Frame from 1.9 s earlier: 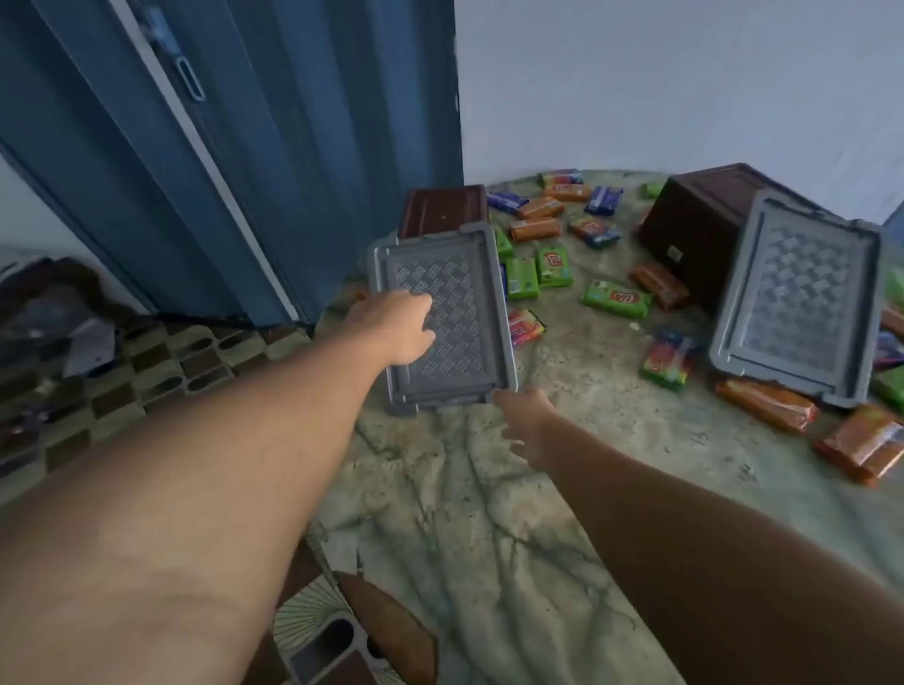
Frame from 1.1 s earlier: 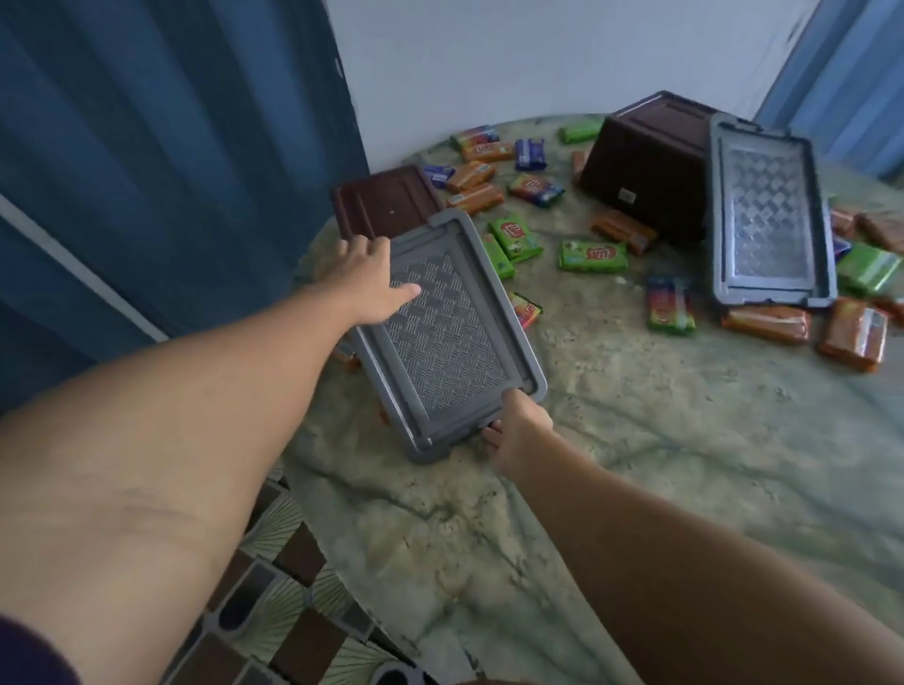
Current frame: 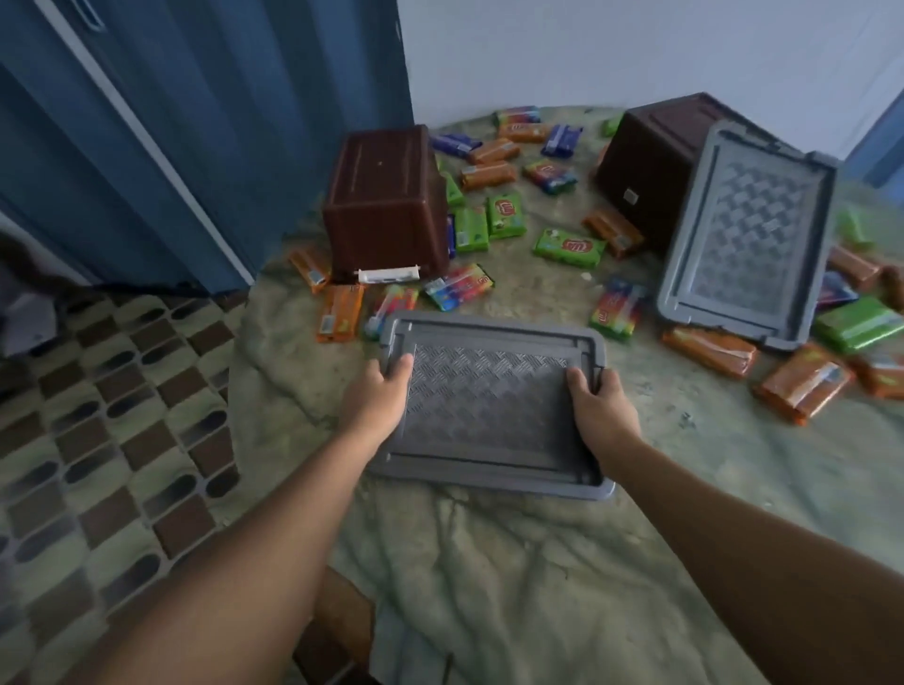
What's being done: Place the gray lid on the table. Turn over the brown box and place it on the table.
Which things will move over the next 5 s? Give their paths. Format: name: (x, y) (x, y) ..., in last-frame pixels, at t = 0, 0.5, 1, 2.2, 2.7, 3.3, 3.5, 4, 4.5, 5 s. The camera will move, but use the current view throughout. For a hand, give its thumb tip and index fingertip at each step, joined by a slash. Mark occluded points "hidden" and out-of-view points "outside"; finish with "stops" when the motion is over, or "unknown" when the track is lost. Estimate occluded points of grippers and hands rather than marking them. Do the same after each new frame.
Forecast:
gray plastic lid: (492, 405) (587, 468) (775, 547) (739, 489) stops
brown plastic box: (387, 203) (387, 203) (387, 203) (387, 203) (387, 203) (387, 203) (387, 203) (379, 207) (389, 217) (401, 222)
left hand: (409, 351)/(395, 372) (525, 428)/(471, 435) (699, 513)/(619, 514) (466, 434)/(448, 447) (340, 355)/(327, 361) (293, 251)/(283, 247) (284, 223)/(280, 207) (303, 155)/(304, 132) (357, 120)/(356, 115) (382, 138)/(382, 135)
right hand: (575, 366)/(582, 383) (667, 437)/(699, 444) (827, 510)/(870, 472) (591, 429)/(600, 393) (446, 356)/(467, 341) (394, 274)/(409, 280) (387, 245)/(396, 268) (391, 186)/(415, 242) (410, 190)/(434, 247) (417, 201)/(391, 219)

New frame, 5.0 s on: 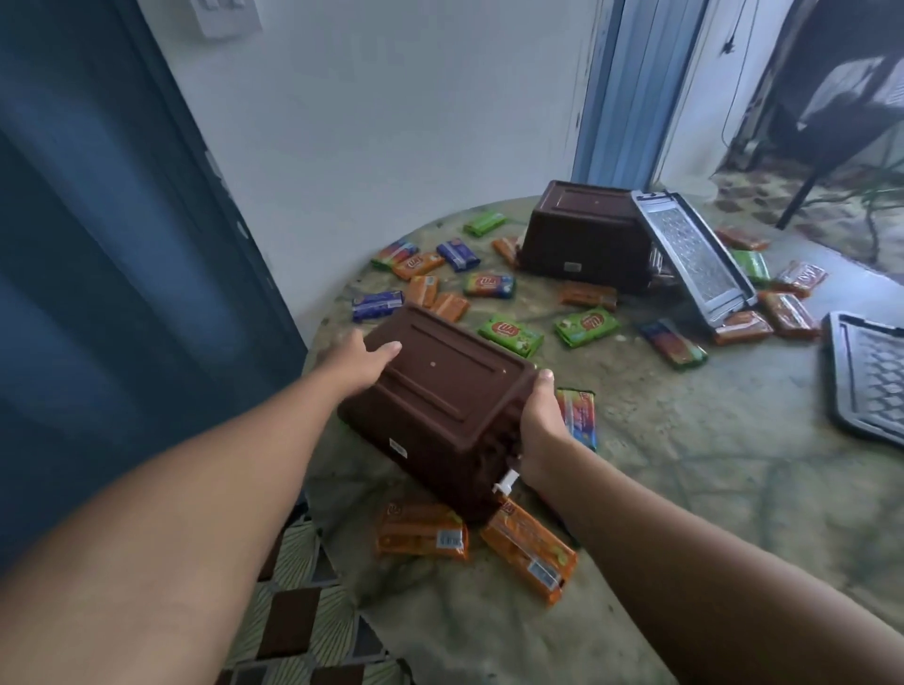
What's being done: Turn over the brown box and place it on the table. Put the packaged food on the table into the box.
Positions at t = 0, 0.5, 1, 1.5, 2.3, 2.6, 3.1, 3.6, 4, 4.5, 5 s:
brown plastic box: (441, 407) (436, 370) (477, 382) (544, 382) (670, 538) (696, 582) (719, 596) (726, 602) (754, 608) (763, 611) (763, 611)
rainbow snack packet: (567, 495) (567, 495) (567, 495) (567, 495) (567, 495) (567, 495) (567, 495) (567, 495) (567, 495) (562, 483) (536, 490)
left hand: (400, 338)/(360, 337) (320, 299)/(347, 326) (328, 301)/(401, 323) (416, 400)/(413, 382) (583, 548)/(488, 574) (572, 632)/(507, 647) (634, 553)/(568, 588) (612, 562)/(565, 591) (623, 514)/(569, 564) (535, 513)/(502, 531) (533, 521)/(473, 500)
right hand: (540, 370)/(495, 407) (589, 337)/(531, 360) (634, 311)/(614, 341) (661, 334)/(653, 336) (730, 408)/(714, 434) (749, 442)/(742, 475) (674, 498)/(637, 447) (678, 494)/(647, 453) (667, 469)/(639, 457) (561, 488)/(573, 471) (554, 515)/(520, 443)

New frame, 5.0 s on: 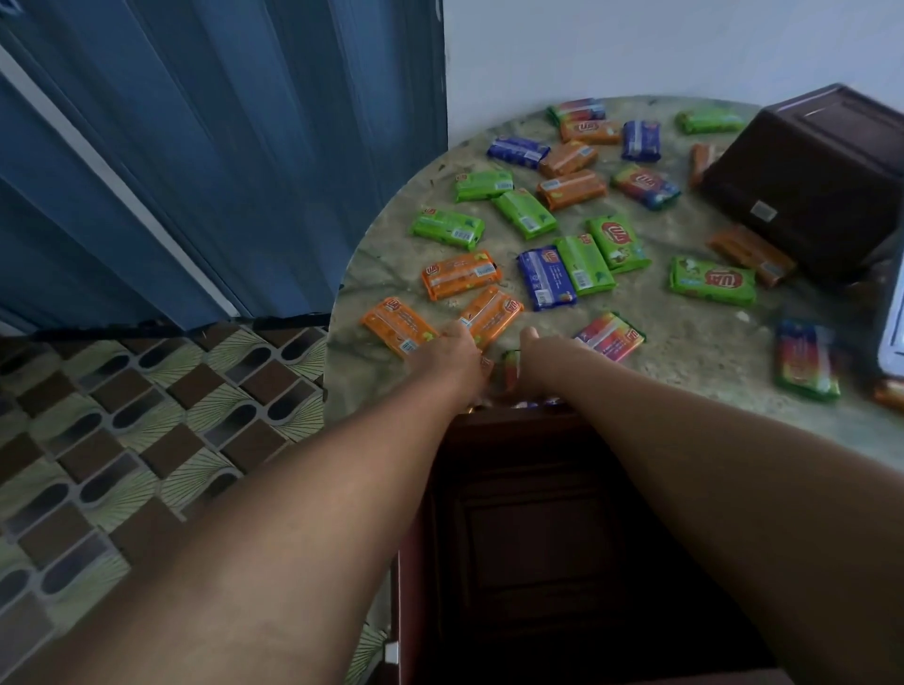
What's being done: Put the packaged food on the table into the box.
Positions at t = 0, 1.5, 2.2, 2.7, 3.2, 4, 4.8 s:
orange snack packet: hidden (508, 499) (505, 474) (501, 473) (503, 471) (497, 464) (498, 459)
rainbow snack packet: (516, 376) (562, 490) (558, 471) (552, 457) stops
left hand: (487, 388)/(453, 339) (512, 543)/(517, 476) (482, 497)/(504, 462) (492, 509)/(500, 486) (495, 495)/(504, 465) (507, 488)/(492, 450) (491, 503)/(504, 488)
right hand: (507, 396)/(531, 328) (579, 541)/(567, 463) (565, 523)/(558, 466) (572, 474)/(564, 458) (584, 484)/(564, 450) (570, 512)/(545, 458) (566, 510)/(552, 459)

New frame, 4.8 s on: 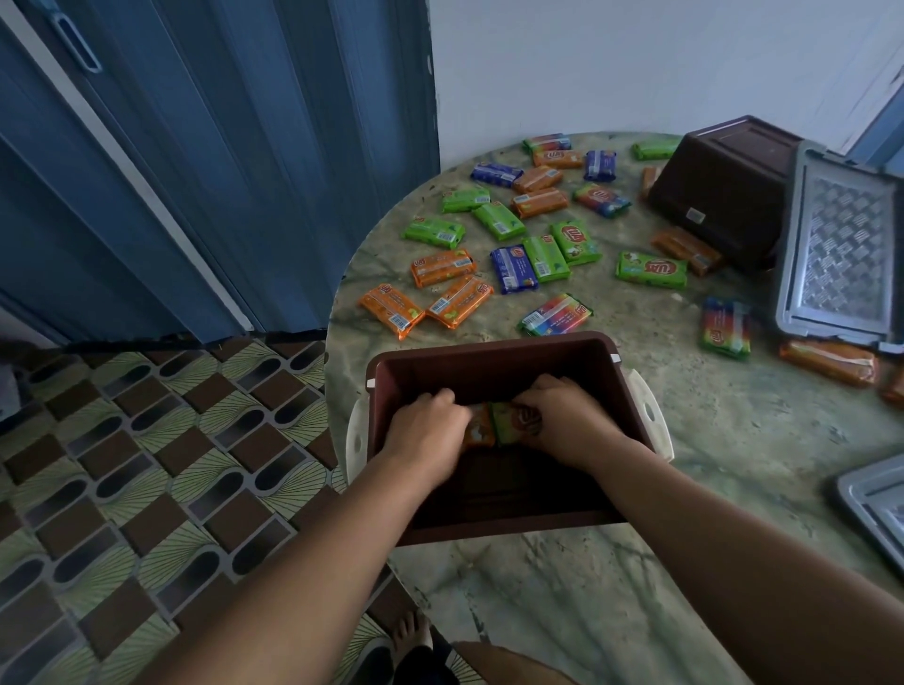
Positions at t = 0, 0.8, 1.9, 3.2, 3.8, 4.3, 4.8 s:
orange snack packet: (475, 425) (436, 356) stops
rainbow snack packet: (520, 422) (516, 384) stops
orange snack packet: (459, 299) (459, 299) (459, 299) (469, 305) (479, 272) (467, 262) (460, 396)
rainbow snack packet: (557, 315) hidden hidden (545, 310) (525, 275) (513, 270) (503, 412)
left hand: (455, 429)/(467, 419) (451, 376)/(425, 330) (452, 322)/(427, 295) (489, 300)/(465, 270) (493, 289)/(469, 242) (473, 297)/(455, 240) (450, 407)/(458, 390)
right hand: (517, 436)/(508, 399) (522, 358)/(537, 328) (519, 326)/(529, 302) (561, 316)/(536, 294) (511, 297)/(535, 267) (489, 295)/(534, 254) (497, 432)/(502, 386)

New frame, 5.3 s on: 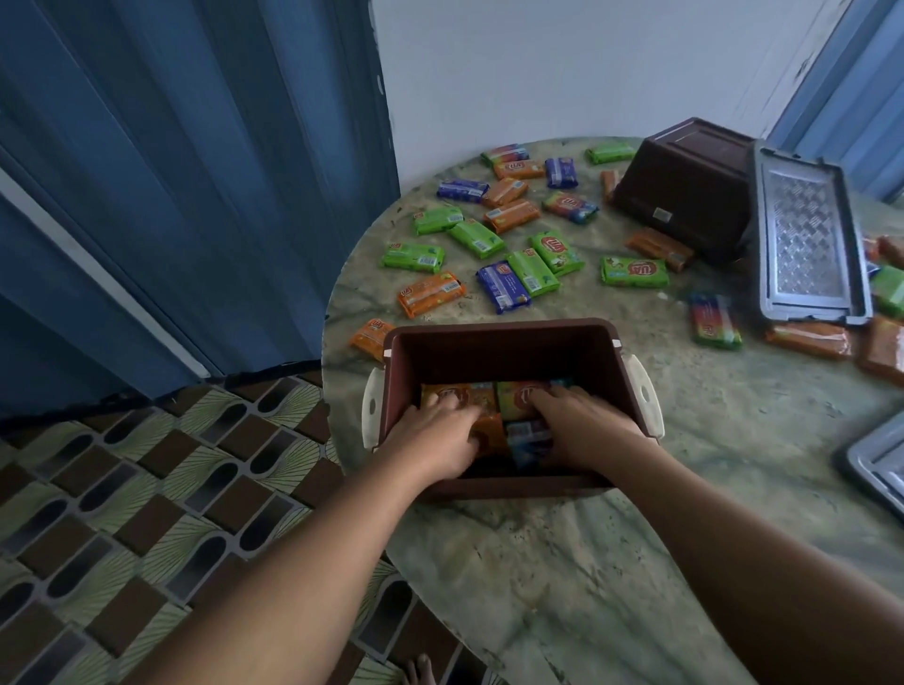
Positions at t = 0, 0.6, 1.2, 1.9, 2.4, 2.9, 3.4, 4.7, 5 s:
orange snack packet: (483, 432) (478, 449) (479, 453) (481, 440) (481, 450) (478, 453) (478, 446) (453, 429) (453, 429)
rainbow snack packet: (530, 442) (535, 426) (531, 450) (527, 412) (533, 410) (535, 429) (536, 446) (525, 418) (525, 418)
left hand: (475, 435)/(480, 404) (456, 450)/(473, 409) (465, 454)/(466, 418) (477, 423)/(455, 402) (465, 444)/(479, 410) (461, 448)/(480, 409) (455, 446)/(483, 407) (435, 337)/(411, 319) (431, 332)/(405, 316)
right hand: (529, 465)/(529, 407) (534, 442)/(541, 402) (541, 454)/(525, 419) (529, 435)/(531, 402) (529, 400)/(527, 364) (518, 449)/(511, 396) (521, 471)/(521, 417) (524, 331)/(519, 309) (516, 323)/(513, 302)

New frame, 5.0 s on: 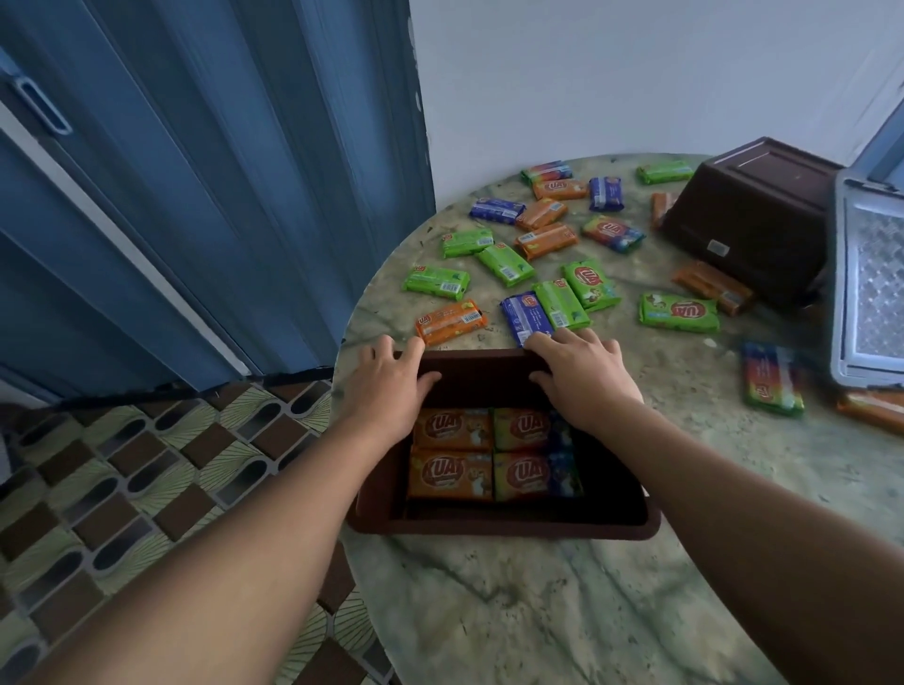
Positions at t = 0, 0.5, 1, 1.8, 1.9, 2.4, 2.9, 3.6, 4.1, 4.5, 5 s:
orange snack packet: hidden (376, 370) (408, 348) (414, 277) (418, 271) (463, 412) (470, 430) (476, 422) stops
orange snack packet: (451, 322) (451, 322) (445, 322) (459, 302) (466, 294) (512, 411) (516, 428) (518, 430) (516, 429) (511, 389) (513, 425)
left hand: (438, 374)/(412, 353) (396, 361)/(385, 368) (423, 363)/(394, 324) (442, 292)/(394, 264) (443, 289)/(400, 263) (473, 445)/(456, 377) (469, 449)/(464, 400) (471, 405)/(483, 385) (456, 412)/(473, 382) (466, 425)/(471, 415) (465, 423)/(471, 396)
right hand: (529, 372)/(529, 347) (471, 309)/(475, 318) (458, 350)/(438, 309) (445, 322)/(476, 290) (455, 316)/(486, 280) (505, 444)/(522, 386) (523, 445)/(516, 400) (523, 452)/(515, 398) (523, 450)/(518, 402) (530, 399)/(525, 373) (524, 406)/(505, 389)

